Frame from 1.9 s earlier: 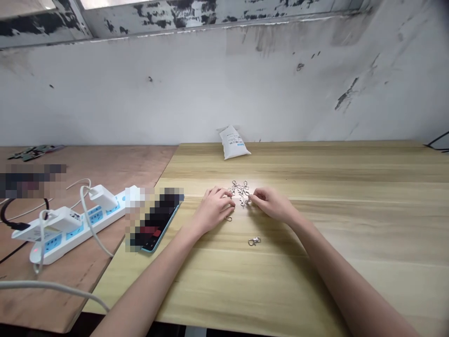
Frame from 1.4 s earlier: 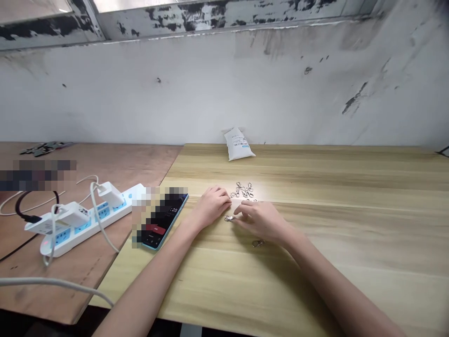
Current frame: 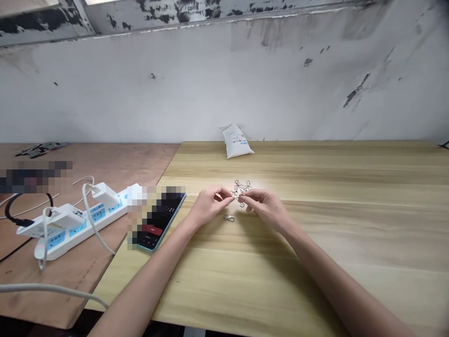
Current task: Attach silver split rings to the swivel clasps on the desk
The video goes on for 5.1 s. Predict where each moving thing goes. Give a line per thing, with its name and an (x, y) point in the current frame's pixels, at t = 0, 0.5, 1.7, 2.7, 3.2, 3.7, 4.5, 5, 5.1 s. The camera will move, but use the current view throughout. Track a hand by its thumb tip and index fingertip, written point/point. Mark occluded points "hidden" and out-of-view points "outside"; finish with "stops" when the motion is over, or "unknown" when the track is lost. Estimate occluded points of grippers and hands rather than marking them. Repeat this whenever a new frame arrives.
right hand: (239, 197)/(238, 201) (242, 192)/(240, 195) (244, 190)/(241, 191) (236, 199)/(232, 203) (243, 192)/(238, 193) (242, 192)/(240, 193) (240, 195)/(240, 198) stops

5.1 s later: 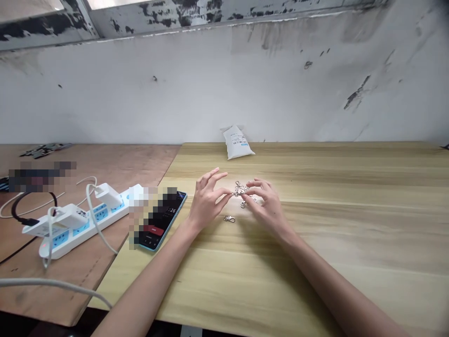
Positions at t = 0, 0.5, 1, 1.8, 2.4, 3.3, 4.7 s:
silver swivel clasp: (239, 194) (239, 193) (239, 194) (238, 199) (237, 200) (238, 200) (237, 203)
left hand: (230, 194)/(232, 196) (234, 195)/(232, 198) (236, 196)/(235, 198) (236, 200)/(237, 200) (238, 201)/(239, 203) (238, 201)/(241, 201) (233, 205)/(240, 207)

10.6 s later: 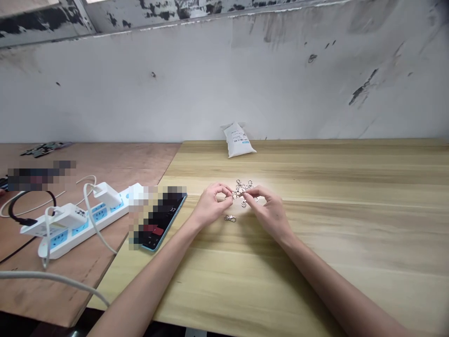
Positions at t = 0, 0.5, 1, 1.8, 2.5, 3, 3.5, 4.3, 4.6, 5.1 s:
left hand: (233, 198)/(233, 202) (231, 193)/(233, 198) (233, 193)/(231, 198) (232, 197)/(233, 199) (233, 200)/(233, 201) (231, 197)/(232, 199) (231, 194)/(232, 197) (234, 198)/(236, 199) (235, 200)/(237, 202) (240, 195)/(242, 198)
right hand: (246, 195)/(243, 198) (242, 199)/(242, 208) (244, 199)/(244, 206) (246, 195)/(244, 198) (244, 204)/(237, 209) (242, 202)/(243, 205) (238, 199)/(239, 196) (240, 198)/(239, 198) (241, 199)/(234, 200) (243, 198)/(236, 196)

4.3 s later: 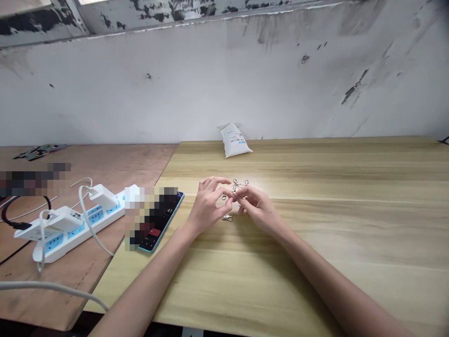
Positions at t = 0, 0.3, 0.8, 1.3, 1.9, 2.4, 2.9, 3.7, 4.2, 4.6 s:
right hand: (236, 197)/(235, 197) (236, 198)/(230, 199) (239, 197)/(232, 195) (237, 199)/(229, 197) (238, 201)/(228, 201) stops

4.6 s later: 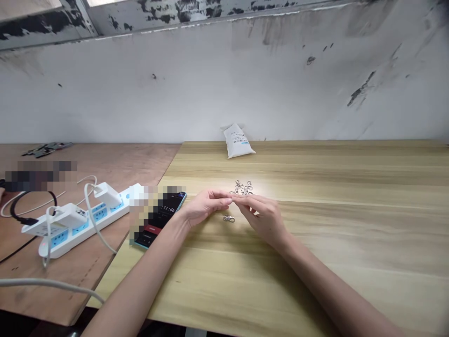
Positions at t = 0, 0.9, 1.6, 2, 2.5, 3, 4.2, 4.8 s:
silver swivel clasp: hidden hidden (237, 199) (238, 199) (238, 201) (240, 196) (234, 203) (238, 213)
left hand: (233, 202)/(237, 200) (233, 204)/(234, 208) (234, 200)/(236, 203) (233, 199)/(236, 202) (236, 200)/(235, 205) (234, 199)/(236, 201) (231, 200)/(232, 201) (223, 201)/(226, 203)
right hand: (240, 202)/(231, 204) (239, 203)/(229, 204) (239, 200)/(236, 195) (240, 199)/(237, 195) (241, 200)/(240, 196) (243, 200)/(245, 195) (235, 206)/(232, 212) (241, 215)/(241, 219)

